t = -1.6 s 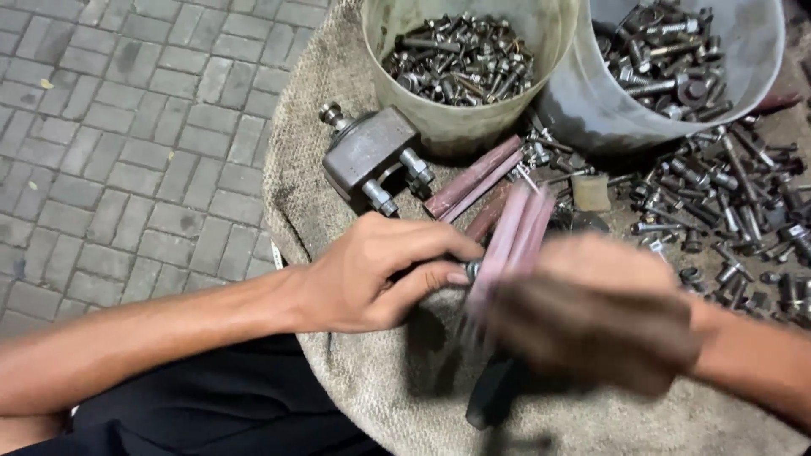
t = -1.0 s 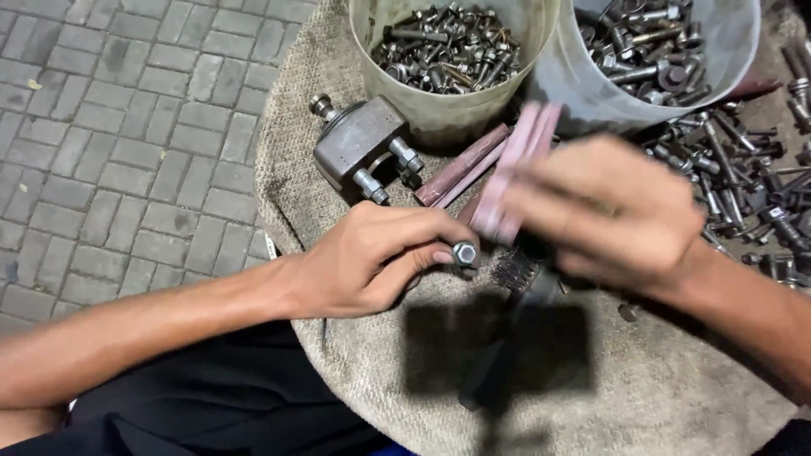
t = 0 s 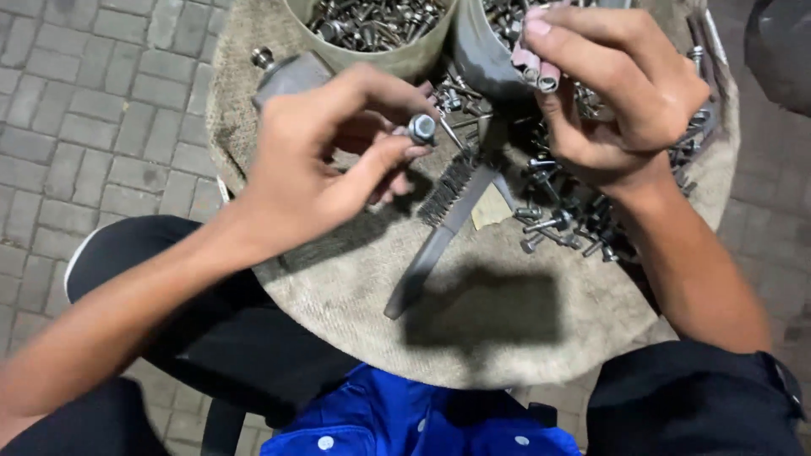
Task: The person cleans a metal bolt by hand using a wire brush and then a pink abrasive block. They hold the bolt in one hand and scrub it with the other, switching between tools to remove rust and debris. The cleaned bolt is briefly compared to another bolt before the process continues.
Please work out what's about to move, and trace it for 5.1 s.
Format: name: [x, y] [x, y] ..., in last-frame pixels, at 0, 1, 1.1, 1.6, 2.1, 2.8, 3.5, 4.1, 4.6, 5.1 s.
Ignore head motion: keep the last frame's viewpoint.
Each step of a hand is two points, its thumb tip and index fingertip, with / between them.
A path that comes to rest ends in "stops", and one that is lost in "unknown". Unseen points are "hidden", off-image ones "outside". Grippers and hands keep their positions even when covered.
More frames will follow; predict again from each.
small steel hex bolt: [421, 128] [418, 143] [418, 147] [417, 147] [416, 144] [412, 128] [409, 124] [414, 124] [410, 128] [409, 135]
pink abrasive block: [542, 48] [461, 83] [460, 86] [470, 83] [469, 85] [470, 79] [452, 91] [446, 96] [442, 112] [432, 124]
left hand: [417, 141]/[424, 125] [412, 140]/[420, 129] [411, 142]/[418, 134] [411, 142]/[418, 132] [416, 153]/[417, 133] [417, 147]/[422, 154] [409, 143]/[414, 153] [410, 146]/[409, 167] [408, 148]/[408, 169] [407, 152]/[416, 167]
right hand: [540, 60]/[531, 34] [474, 125]/[453, 110] [471, 124]/[452, 111] [471, 123]/[461, 109] [472, 119]/[461, 106] [471, 124]/[461, 103] [465, 129]/[442, 115] [448, 154]/[435, 124] [437, 160]/[434, 134] [434, 146]/[430, 163]

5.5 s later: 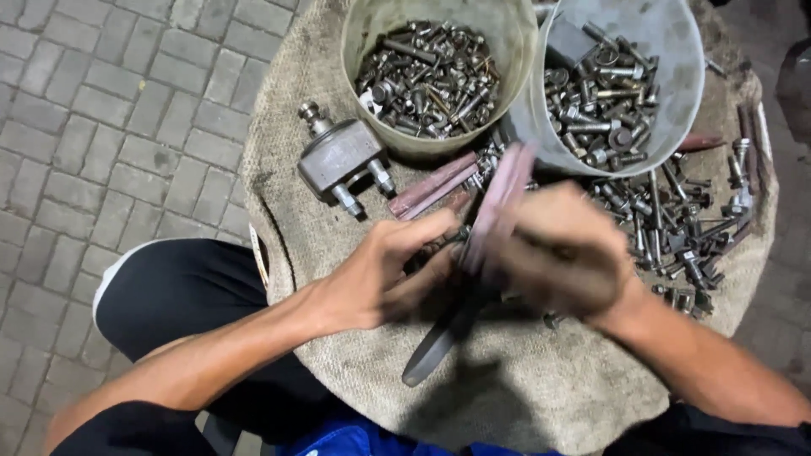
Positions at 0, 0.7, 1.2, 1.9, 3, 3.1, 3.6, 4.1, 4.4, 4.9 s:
small steel hex bolt: [464, 233] [465, 238] [458, 247] [460, 251] [462, 258] [463, 259] [460, 259] [461, 260] [467, 250] [467, 245]
pink abrasive block: [497, 212] [511, 206] [493, 218] [487, 233] [489, 241] [498, 211] [490, 235] [486, 262] [509, 223] [511, 209]
left hand: [455, 255]/[456, 272] [459, 256]/[459, 269] [460, 266]/[460, 272] [455, 265]/[458, 271] [430, 271]/[466, 265] [428, 270]/[468, 263] [439, 270]/[468, 266] [434, 269]/[461, 279] [459, 265]/[462, 283] [459, 264]/[474, 271]
right hand: [481, 258]/[475, 261] [504, 253]/[504, 227] [491, 258]/[483, 240] [488, 257]/[486, 272] [489, 280]/[489, 270] [491, 265]/[480, 249] [483, 273]/[483, 261] [480, 268]/[472, 274] [483, 256]/[485, 270] [484, 254]/[487, 253]

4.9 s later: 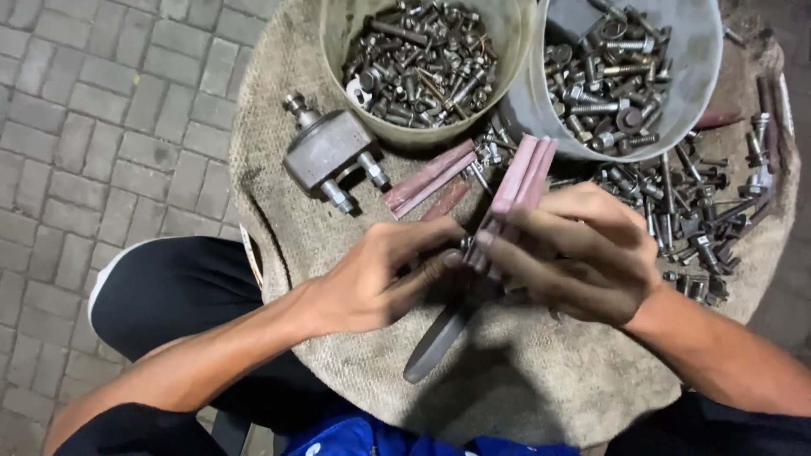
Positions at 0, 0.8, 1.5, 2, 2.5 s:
pink abrasive block: [511, 205] [492, 252] [490, 260] [503, 231] [512, 228]
left hand: [457, 264]/[474, 271] [452, 263]/[453, 281] [446, 260]/[464, 268] [440, 263]/[464, 269] [438, 270]/[457, 262]
right hand: [483, 253]/[485, 253] [473, 280]/[474, 288] [476, 293]/[473, 288] [482, 280]/[478, 282] [487, 282]/[490, 278]

